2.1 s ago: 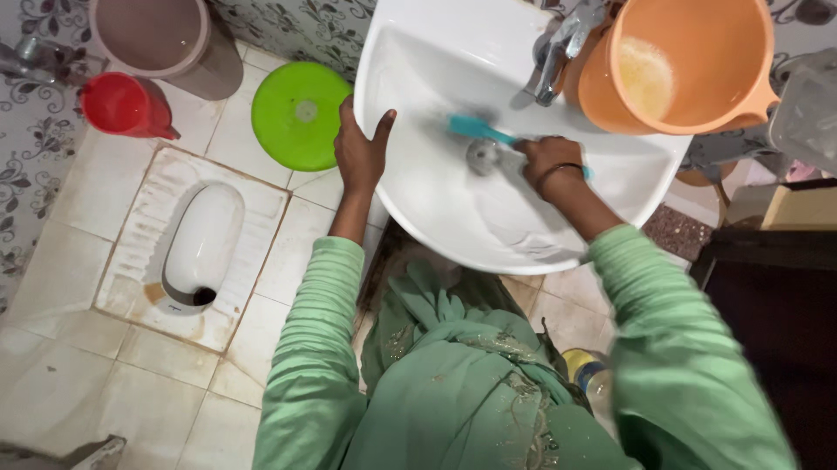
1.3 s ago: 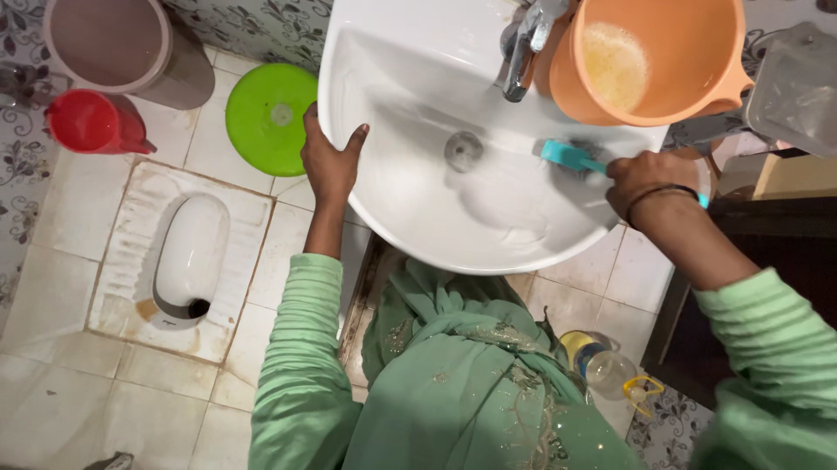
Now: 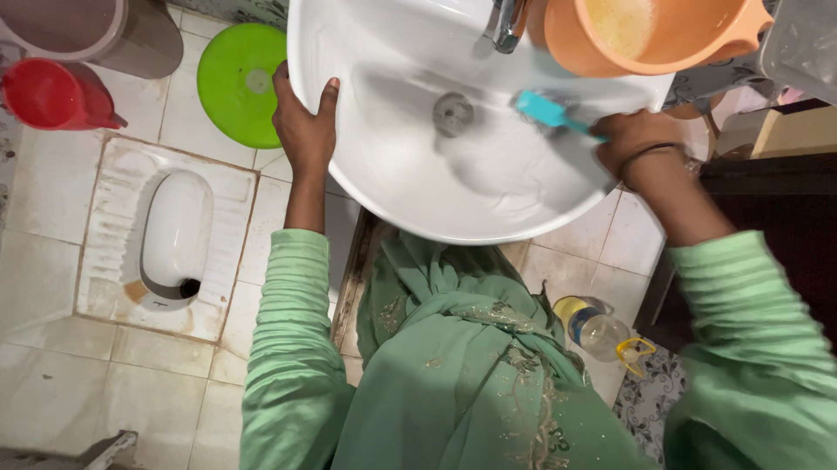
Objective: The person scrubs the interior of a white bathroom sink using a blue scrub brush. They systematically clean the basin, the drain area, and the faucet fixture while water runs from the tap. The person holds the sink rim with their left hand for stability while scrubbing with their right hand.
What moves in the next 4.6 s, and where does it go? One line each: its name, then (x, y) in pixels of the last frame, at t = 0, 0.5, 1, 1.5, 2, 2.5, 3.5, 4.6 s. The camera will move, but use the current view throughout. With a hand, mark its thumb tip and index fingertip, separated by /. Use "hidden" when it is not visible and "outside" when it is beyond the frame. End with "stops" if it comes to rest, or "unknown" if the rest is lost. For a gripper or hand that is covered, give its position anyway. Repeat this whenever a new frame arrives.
blue scrub brush: (586, 131) (608, 128) (602, 156) (561, 217) (479, 212) (428, 190) (504, 171) (450, 195)
left hand: (335, 83)/(291, 60) (332, 78)/(290, 55) (330, 73)/(286, 48) (326, 68)/(285, 46) (315, 64)/(289, 48) (304, 67)/(291, 54) (299, 71)/(285, 60) (287, 74)/(286, 59)
right hand: (604, 150)/(597, 134) (615, 155)/(609, 140) (600, 193)/(605, 168) (595, 243)/(578, 224) (529, 240)/(506, 219) (473, 217)/(452, 192) (536, 192)/(510, 173) (515, 208)/(475, 195)

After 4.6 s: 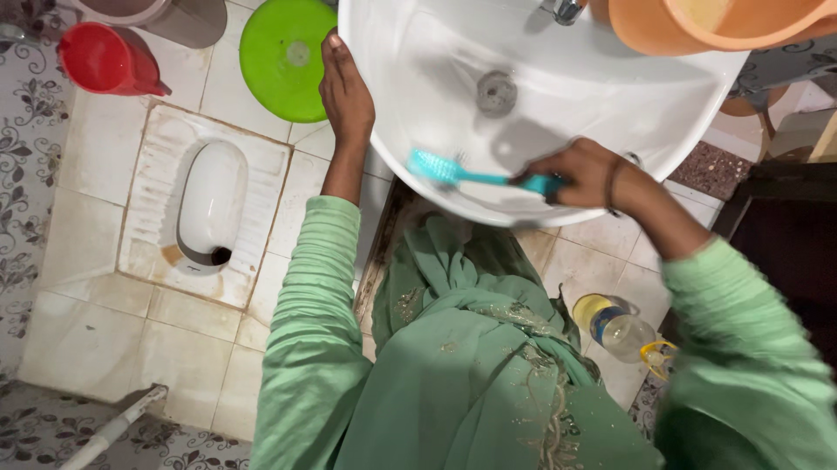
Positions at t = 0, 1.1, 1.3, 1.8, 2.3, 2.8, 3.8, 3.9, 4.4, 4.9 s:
blue scrub brush: (489, 179) (553, 186) (485, 100) (595, 113) (543, 87) (462, 65) (435, 52) (432, 120) (425, 124) (423, 96)
left hand: (337, 43)/(335, 29) (343, 46)/(339, 35) (350, 48)/(339, 37) (353, 45)/(337, 34) (352, 42)/(337, 30) (354, 47)/(343, 36) (335, 48)/(337, 38) (334, 49)/(336, 38) (324, 50)/(337, 34) (337, 51)/(337, 40)
right hand: (557, 197)/(516, 181) (583, 208)/(555, 189) (508, 132)/(487, 116) (613, 138)/(598, 118) (557, 110)/(552, 98) (495, 98)/(480, 76) (473, 98)/(453, 72) (486, 151)/(462, 124) (472, 161)/(454, 129) (466, 137)/(444, 107)

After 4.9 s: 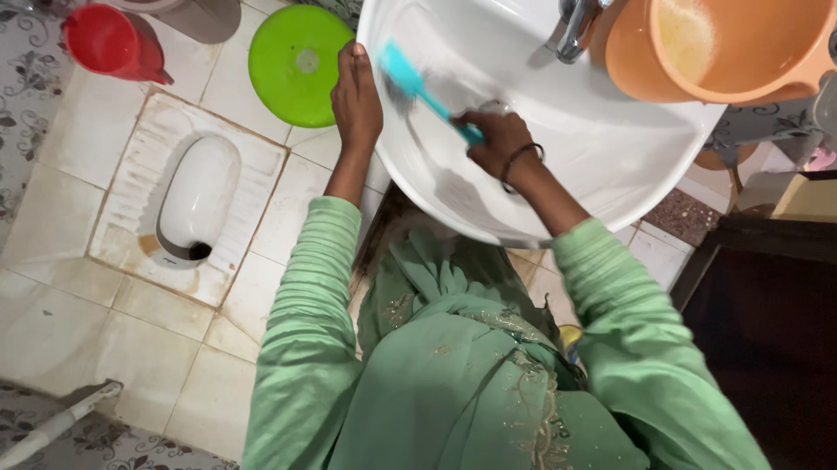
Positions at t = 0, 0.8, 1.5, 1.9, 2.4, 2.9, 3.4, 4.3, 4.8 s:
blue scrub brush: (435, 104) (529, 208) (524, 183) (492, 169) (456, 124) (453, 94) (500, 135) (465, 158) (472, 109)
left hand: (359, 51)/(358, 42) (362, 54)/(350, 43) (360, 55)/(347, 43) (354, 54)/(341, 42) (353, 54)/(340, 42) (355, 55)/(340, 45) (355, 53)/(339, 41) (357, 55)/(343, 45) (364, 54)/(350, 41)
right hand: (473, 148)/(455, 117) (567, 239)/(542, 216) (548, 209)/(535, 192) (516, 192)/(502, 176) (470, 162)/(461, 142) (474, 140)/(460, 112) (507, 167)/(500, 147) (496, 186)/(475, 169) (492, 153)/(478, 129)

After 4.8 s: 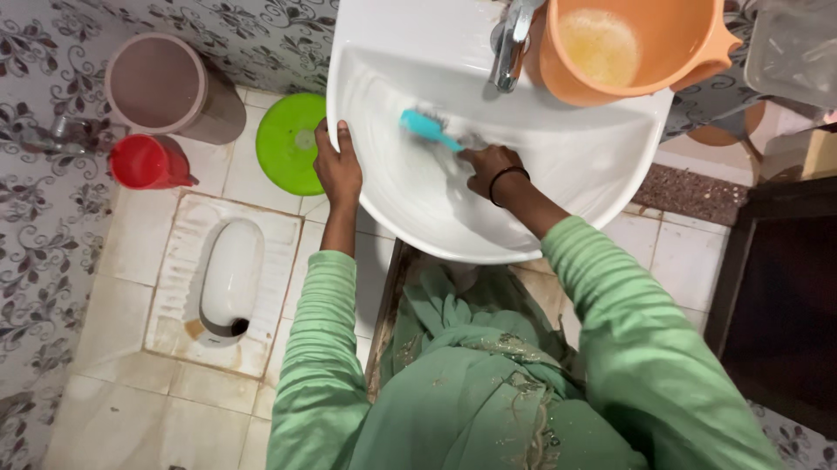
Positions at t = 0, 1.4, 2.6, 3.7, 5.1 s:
blue scrub brush: (452, 144) (520, 143) (469, 162) (485, 167) (573, 175)
right hand: (481, 178)/(464, 160) (532, 161)/(532, 149) (495, 190)/(479, 171) (520, 194)/(498, 178) (587, 201)/(567, 183)

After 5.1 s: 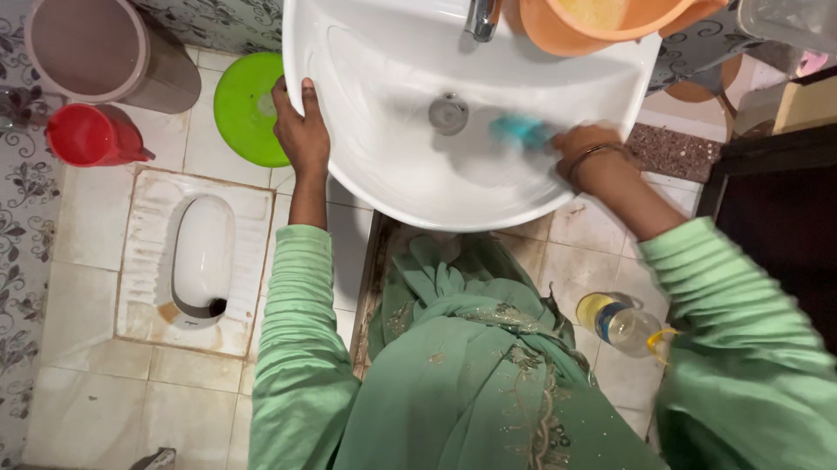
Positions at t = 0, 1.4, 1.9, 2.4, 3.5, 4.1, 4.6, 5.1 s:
blue scrub brush: (552, 140) (541, 121) (426, 178) (436, 176) (452, 181) (430, 185) (402, 124) (410, 113)
left hand: (306, 82)/(291, 76) (313, 95)/(293, 87) (280, 97)/(291, 87) (294, 85)/(269, 69) outside/(677, 453) (313, 87)/(257, 64) stops
right hand: (566, 167)/(546, 149) (547, 142)/(540, 124) (465, 183)/(436, 173) (472, 192)/(447, 175) (493, 204)/(467, 188) (480, 194)/(448, 186) (426, 158)/(411, 138) (432, 144)/(428, 133)

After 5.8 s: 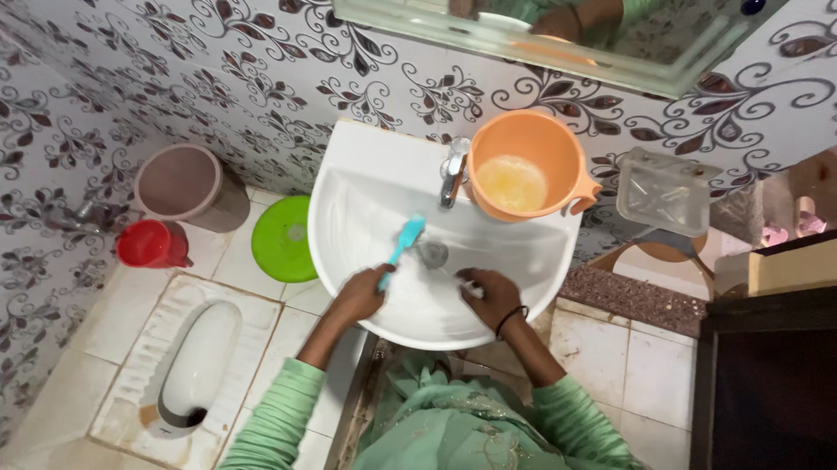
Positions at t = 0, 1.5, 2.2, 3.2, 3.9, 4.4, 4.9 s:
blue scrub brush: (398, 253) (437, 324) (410, 315) (432, 232) (469, 253) (472, 253) (408, 236)
left hand: (384, 288)/(390, 269) (419, 344)/(430, 325) (397, 326)/(405, 319) (428, 234)/(424, 238) (455, 258)/(467, 252) (455, 261)/(457, 261) (409, 239)/(409, 235)
right hand: (460, 291)/(458, 277) (512, 292)/(508, 285) stops

